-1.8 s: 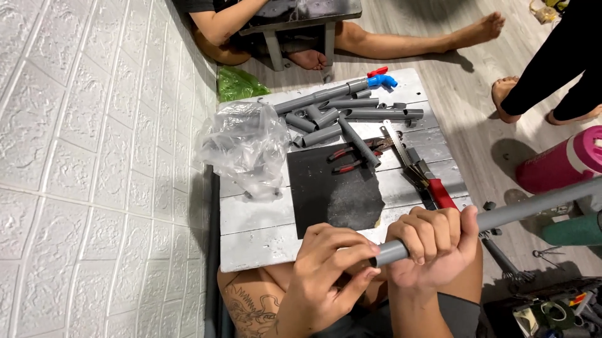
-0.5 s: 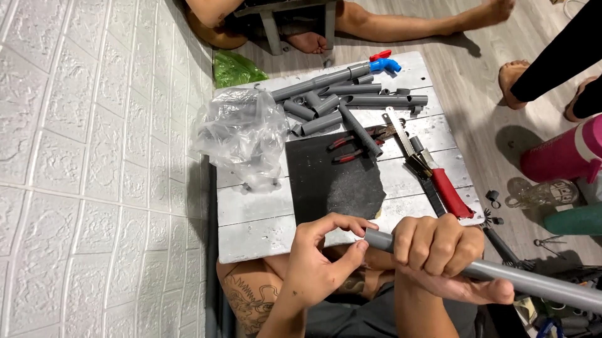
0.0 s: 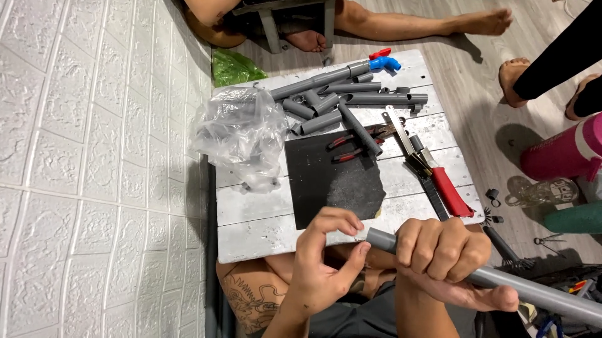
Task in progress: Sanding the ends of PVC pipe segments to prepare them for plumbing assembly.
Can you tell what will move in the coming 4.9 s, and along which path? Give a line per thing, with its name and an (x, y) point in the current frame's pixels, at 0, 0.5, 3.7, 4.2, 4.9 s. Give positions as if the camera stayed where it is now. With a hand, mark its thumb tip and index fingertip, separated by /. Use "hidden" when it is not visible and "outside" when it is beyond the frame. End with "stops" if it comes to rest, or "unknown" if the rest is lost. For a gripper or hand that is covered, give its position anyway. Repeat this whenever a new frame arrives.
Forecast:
long gray PVC pipe: (491, 278) (490, 277) (484, 232) (516, 191) (451, 169)
left hand: (365, 248)/(354, 234) (365, 251)/(363, 240) (235, 253)/(237, 240) unknown
right hand: (518, 298)/(455, 284) (515, 296)/(454, 285) (486, 229)/(444, 236) (510, 180)/(484, 208) (412, 152)/(406, 179)

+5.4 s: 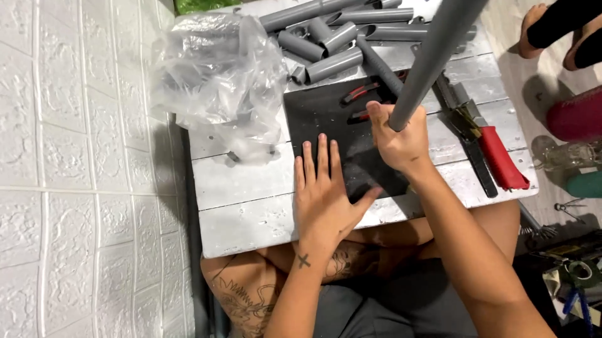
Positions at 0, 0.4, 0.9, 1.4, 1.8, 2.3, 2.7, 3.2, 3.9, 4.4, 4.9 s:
long gray PVC pipe: (433, 58) (404, 66) (400, 64) (377, 55) (486, 75) (456, 62) (356, 69) (538, 138) (372, 63) (525, 131) (478, 72)
left hand: (378, 189)/(333, 145) (382, 196)/(333, 146) (383, 194)/(334, 145) (384, 195)/(335, 145) (384, 197)/(339, 146) (386, 204)/(340, 146) (385, 206)/(339, 146) (389, 206)/(339, 145) (386, 206)/(339, 147) (375, 196)/(339, 147) (374, 196)/(341, 146)
right hand: (374, 97)/(379, 144) (369, 104)/(380, 147) (366, 106)/(375, 140) (370, 89)/(385, 127) (408, 105)/(405, 155) (397, 91)/(388, 135) (361, 106)/(364, 141) (512, 115)/(477, 158) (359, 90)/(362, 128) (432, 124)/(413, 163) (400, 100)/(390, 121)

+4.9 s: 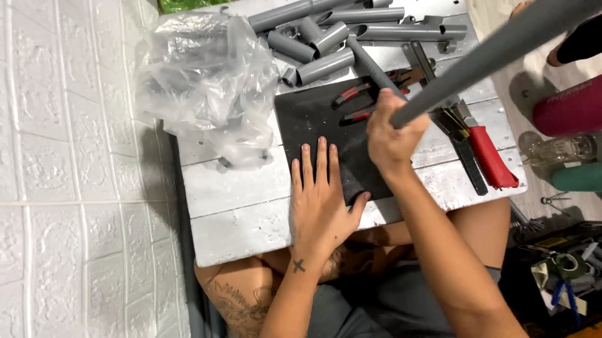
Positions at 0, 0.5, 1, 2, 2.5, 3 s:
long gray PVC pipe: (466, 71) (437, 62) (422, 59) (563, 233) outside outside
left hand: (367, 196)/(332, 147) (366, 197)/(331, 148) (369, 196)/(332, 148) (316, 180)/(307, 158) (443, 270)/(447, 231) (442, 260)/(441, 235)
right hand: (389, 100)/(381, 122) (390, 96)/(372, 117) (376, 85)/(365, 113) (537, 212)/(502, 236) (580, 217)/(545, 243) (587, 238)/(546, 260)

